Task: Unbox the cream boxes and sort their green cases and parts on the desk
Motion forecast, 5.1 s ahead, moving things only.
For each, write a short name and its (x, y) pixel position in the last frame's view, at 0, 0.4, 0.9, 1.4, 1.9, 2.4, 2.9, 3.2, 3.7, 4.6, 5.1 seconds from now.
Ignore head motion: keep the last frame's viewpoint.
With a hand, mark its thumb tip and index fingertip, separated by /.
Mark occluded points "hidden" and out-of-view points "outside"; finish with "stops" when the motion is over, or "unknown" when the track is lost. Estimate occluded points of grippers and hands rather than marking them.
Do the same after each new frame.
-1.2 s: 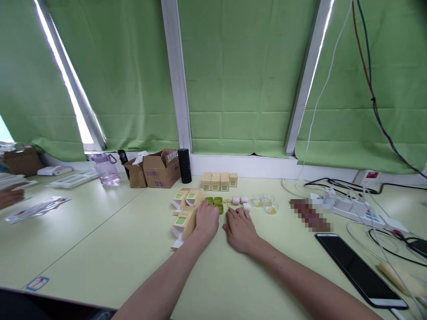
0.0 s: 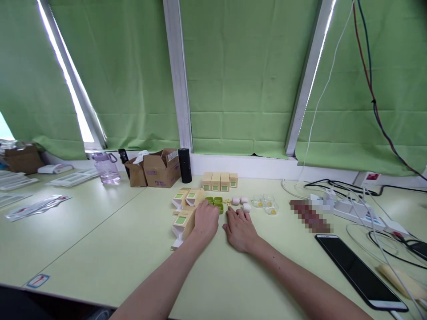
cream carton with green label: (234, 180) (234, 180) (234, 180) (233, 181) (234, 183) (236, 205) (234, 223) (234, 223) (236, 220) (241, 212) (243, 214)
left hand: (212, 216)/(215, 219) (208, 208)/(215, 209) (227, 220)/(229, 226) (231, 225)/(234, 230) (230, 224)/(233, 229) (219, 208)/(224, 201) (222, 221)/(232, 213) (217, 220)/(226, 211) (220, 227)/(228, 205) (237, 220)/(239, 211) (238, 220)/(241, 214)
right hand: (225, 224)/(226, 216) (228, 224)/(227, 219) (242, 188)/(238, 185) (239, 184)/(234, 173) (239, 184)/(237, 178) (241, 207)/(241, 193) (243, 231)/(241, 212) (248, 222)/(245, 213) (254, 216)/(249, 208) (245, 223)/(250, 205) (246, 223)/(250, 207)

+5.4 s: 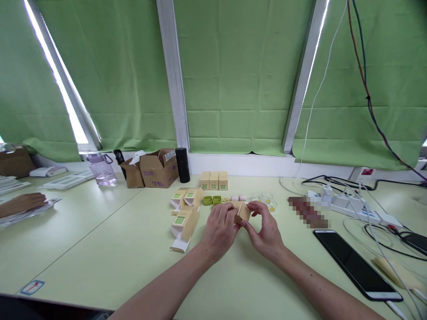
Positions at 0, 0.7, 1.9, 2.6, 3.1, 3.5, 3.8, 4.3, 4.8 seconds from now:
left hand: (237, 220)/(239, 212) (236, 222)/(236, 205) (234, 222)/(234, 200) (234, 224)/(235, 201) (234, 225)/(234, 202) (236, 225)/(235, 202) stops
right hand: (245, 220)/(249, 205) (255, 208)/(256, 202) (261, 211)/(250, 203) (257, 214)/(247, 206) (251, 222)/(237, 210) (253, 218)/(240, 211) (251, 215)/(247, 218) (247, 222)/(243, 215) (249, 215)/(245, 214)

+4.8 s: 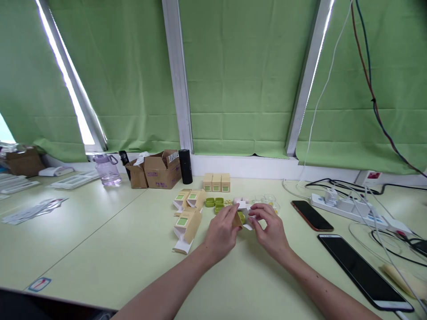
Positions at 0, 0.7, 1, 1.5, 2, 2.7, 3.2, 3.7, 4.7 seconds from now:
cream carton with green label: (241, 214) (241, 215) (240, 214) (232, 201) (226, 199) (236, 211) (245, 209) stops
green plastic case: (242, 218) (246, 216) (249, 212) (258, 210) (251, 221) (252, 226) stops
clear plastic cover: hidden hidden (243, 215) (251, 212) (250, 228) (251, 232) stops
left hand: (238, 226)/(240, 204) (238, 222)/(246, 206) (234, 219)/(243, 202) (227, 211)/(226, 191) (221, 199)/(220, 193) (228, 203)/(234, 202) (233, 211)/(238, 199) (241, 221)/(238, 198) (244, 225)/(239, 201)
right hand: (252, 217)/(248, 217) (250, 214)/(252, 220) (255, 210)/(255, 214) (262, 203)/(262, 208) (252, 214)/(252, 219) (246, 216)/(243, 211) (252, 211)/(248, 211) stops

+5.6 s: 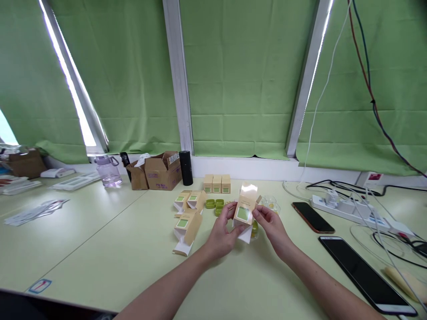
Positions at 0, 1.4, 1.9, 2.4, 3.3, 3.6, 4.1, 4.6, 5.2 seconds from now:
cream carton with green label: (245, 212) (247, 213) (249, 219) (244, 205) (161, 229) (167, 230) stops
green plastic case: (255, 227) (255, 227) (255, 227) (255, 227) (255, 227) (255, 227) (255, 227) (252, 227) (256, 211)
clear plastic cover: (254, 234) (254, 234) (254, 234) (254, 234) (254, 234) (254, 234) (254, 234) (252, 233) (255, 216)
left hand: (247, 225)/(239, 204) (237, 212)/(231, 218) (230, 219)/(236, 222) (230, 212)/(232, 214) (156, 225)/(144, 235) (164, 226)/(152, 237) (165, 222)/(154, 238) (207, 210)/(206, 216) (234, 214)/(235, 221)
right hand: (253, 210)/(247, 210) (261, 206)/(253, 211) (257, 213)/(257, 214) (259, 209)/(255, 212) (258, 210)/(254, 212) (258, 210)/(254, 213) (257, 209)/(253, 213) (253, 236)/(254, 220) (262, 208)/(252, 210)

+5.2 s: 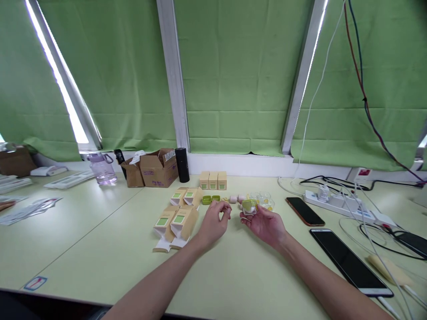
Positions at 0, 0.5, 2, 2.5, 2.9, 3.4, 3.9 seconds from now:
green plastic case: (249, 206) (244, 209) (235, 216) (222, 205) stops
clear plastic cover: (249, 211) (246, 212) (240, 217) (240, 211) (245, 204) (254, 204) (256, 205)
left hand: (230, 209)/(230, 216) (229, 208)/(232, 210) (231, 211)/(231, 214) (222, 199)/(218, 205) stops
right hand: (257, 204)/(247, 205) (251, 212)/(246, 201) (237, 224)/(240, 207) (243, 219)/(245, 203) (251, 212)/(248, 213) (263, 208)/(260, 208) (263, 208)/(261, 209)

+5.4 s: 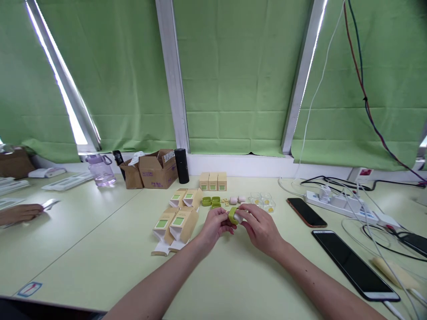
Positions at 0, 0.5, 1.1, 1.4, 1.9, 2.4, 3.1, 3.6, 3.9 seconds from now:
green plastic case: (233, 216) (240, 210) (238, 212) (235, 213) (235, 216) (234, 216) (237, 216) (231, 205) (226, 202)
white plastic insert: (238, 216) (246, 210) (244, 213) (241, 216) (240, 218) (239, 216) (243, 210) (251, 204) (251, 203)
left hand: (233, 212)/(228, 216) (224, 203)/(225, 214) (231, 209)/(230, 205) (239, 217)/(238, 207) (238, 217)/(241, 210) (236, 215)/(241, 211) (239, 218)/(238, 209) (231, 209)/(229, 198) (227, 206)/(224, 195)
right hand: (245, 220)/(234, 213) (246, 212)/(242, 209) (242, 216)/(243, 210) (242, 221)/(239, 212) (242, 222)/(235, 209) (241, 221)/(234, 209) (244, 212)/(243, 207) (257, 202)/(250, 204) (254, 203)/(250, 199)

